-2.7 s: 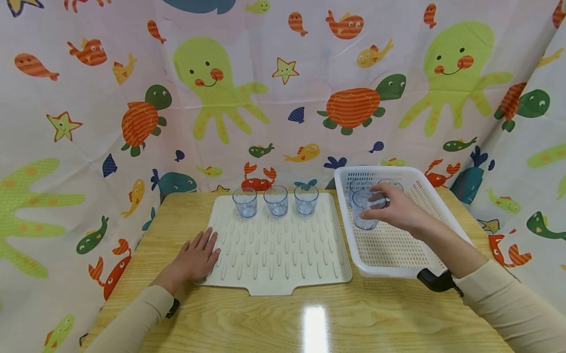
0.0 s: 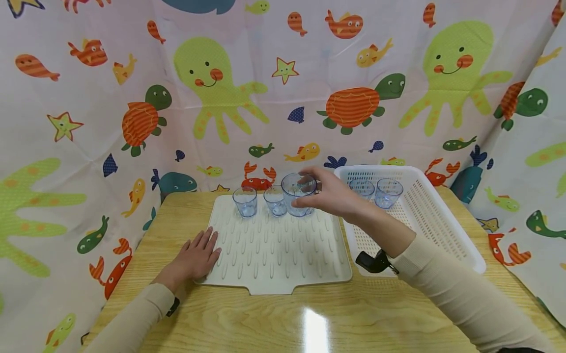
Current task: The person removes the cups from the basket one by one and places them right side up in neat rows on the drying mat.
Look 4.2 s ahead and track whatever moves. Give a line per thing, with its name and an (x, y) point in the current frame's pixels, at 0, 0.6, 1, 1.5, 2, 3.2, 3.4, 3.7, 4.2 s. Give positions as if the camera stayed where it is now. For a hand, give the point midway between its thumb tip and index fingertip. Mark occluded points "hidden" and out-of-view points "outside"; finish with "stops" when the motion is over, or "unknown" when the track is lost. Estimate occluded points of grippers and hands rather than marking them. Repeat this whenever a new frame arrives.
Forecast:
clear blue cup: (299, 194) (278, 200) (269, 205) (256, 215) (250, 219) (232, 229) stops
right hand: (297, 188) (277, 195) (268, 200) (256, 209) (250, 214) (233, 222) stops

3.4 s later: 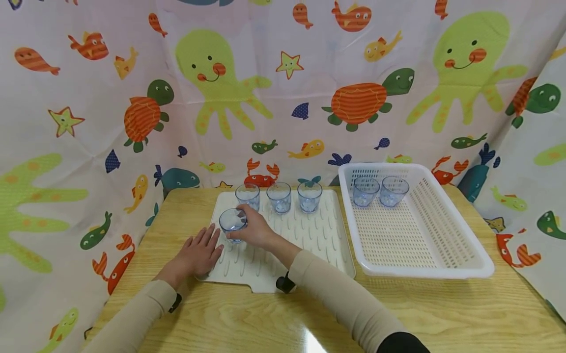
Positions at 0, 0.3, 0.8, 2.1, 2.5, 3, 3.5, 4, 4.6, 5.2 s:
right hand: (235, 220) (236, 220) (237, 219) (256, 218) (264, 228) (281, 232) (315, 223) (337, 219) (364, 213) (385, 193)

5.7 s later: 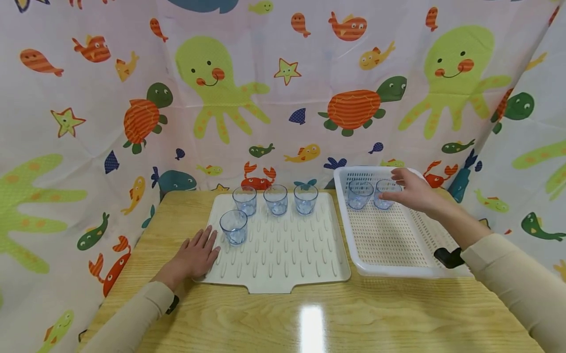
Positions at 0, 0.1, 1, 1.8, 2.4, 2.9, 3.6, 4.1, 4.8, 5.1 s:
right hand: (384, 184) (383, 184) (368, 196) (359, 190) (357, 188) (357, 186) (355, 185) (357, 187) stops

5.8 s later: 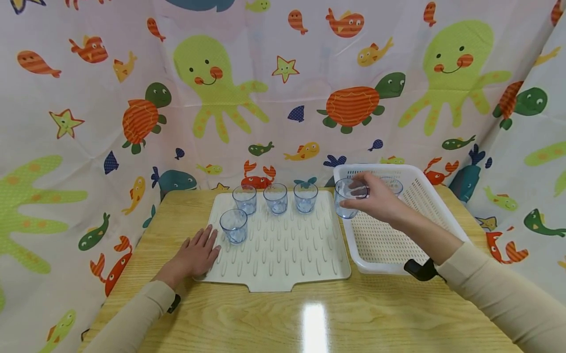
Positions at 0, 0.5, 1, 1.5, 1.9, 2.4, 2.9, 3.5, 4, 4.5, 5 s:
clear blue cup: (348, 198) (332, 205) (310, 210) (292, 216) (285, 219) (280, 219) (276, 222) (273, 224) stops
right hand: (347, 192) (331, 198) (309, 203) (290, 209) (283, 211) (279, 211) (276, 214) (273, 215) (271, 217) (274, 219) (283, 220)

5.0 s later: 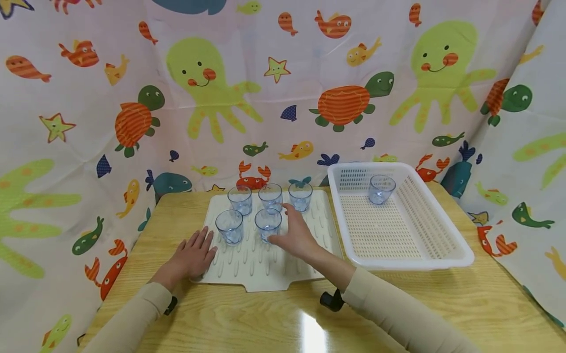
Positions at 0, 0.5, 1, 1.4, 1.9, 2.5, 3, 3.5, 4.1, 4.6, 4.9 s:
right hand: (278, 219) (288, 224) (296, 223) (303, 221) (315, 217) (328, 211) (339, 208) (348, 204) (364, 191) (373, 185) (376, 183)

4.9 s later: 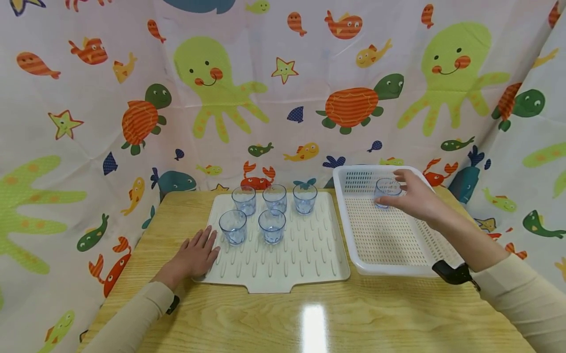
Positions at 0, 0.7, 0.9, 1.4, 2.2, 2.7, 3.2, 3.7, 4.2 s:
right hand: (382, 187) (395, 179) (397, 178) (400, 176) (397, 177) (392, 179) (388, 180) (386, 181) (381, 182)

